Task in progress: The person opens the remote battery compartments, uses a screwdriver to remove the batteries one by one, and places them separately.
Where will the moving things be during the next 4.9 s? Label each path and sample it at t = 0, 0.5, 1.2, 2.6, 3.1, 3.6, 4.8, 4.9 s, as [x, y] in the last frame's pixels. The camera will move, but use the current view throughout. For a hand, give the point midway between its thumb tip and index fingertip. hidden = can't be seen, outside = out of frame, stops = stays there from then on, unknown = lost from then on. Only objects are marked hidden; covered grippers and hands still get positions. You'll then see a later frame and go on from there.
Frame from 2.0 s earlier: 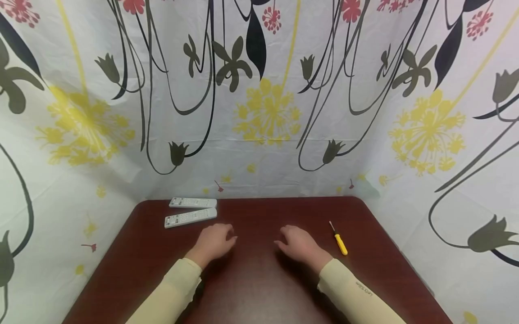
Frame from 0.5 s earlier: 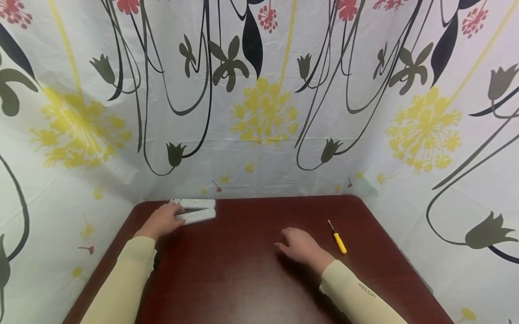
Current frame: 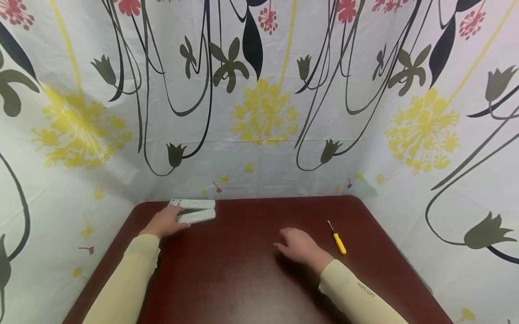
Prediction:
white remote control: [190, 217] [190, 217] [191, 217] [192, 218] [192, 217] [196, 216] [212, 215] [212, 215]
left hand: [190, 217] [190, 219] [191, 221] [191, 222] [191, 220] [195, 220] [210, 218] [211, 218]

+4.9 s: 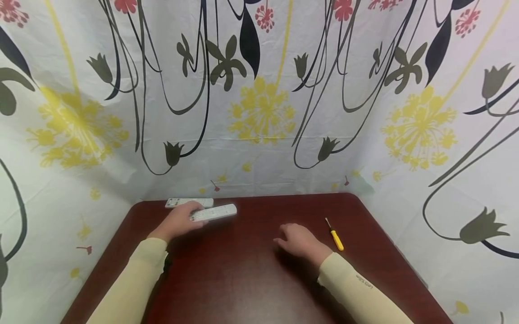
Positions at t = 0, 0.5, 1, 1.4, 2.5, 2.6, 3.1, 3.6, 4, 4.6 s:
white remote control: [211, 213] [218, 215] [229, 219] [236, 221] [248, 224] [249, 224] [250, 224] [251, 224] stops
left hand: [209, 216] [217, 218] [227, 222] [234, 224] [245, 228] [246, 228] [248, 228] [252, 228] stops
right hand: [281, 238] [280, 232] [277, 227] [273, 228] [266, 229] [266, 229] [264, 229] stops

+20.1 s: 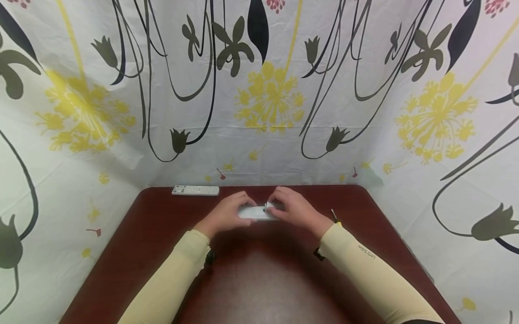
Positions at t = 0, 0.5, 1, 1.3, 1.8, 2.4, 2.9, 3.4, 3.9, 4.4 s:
white battery cover: [273, 206] [282, 195] [290, 190] [297, 189] [308, 186] [311, 184] [315, 181] [317, 181] [314, 184] [313, 189]
right hand: [272, 207] [284, 197] [295, 192] [301, 191] [314, 190] [317, 187] [323, 186] [324, 186] [320, 189] [318, 193]

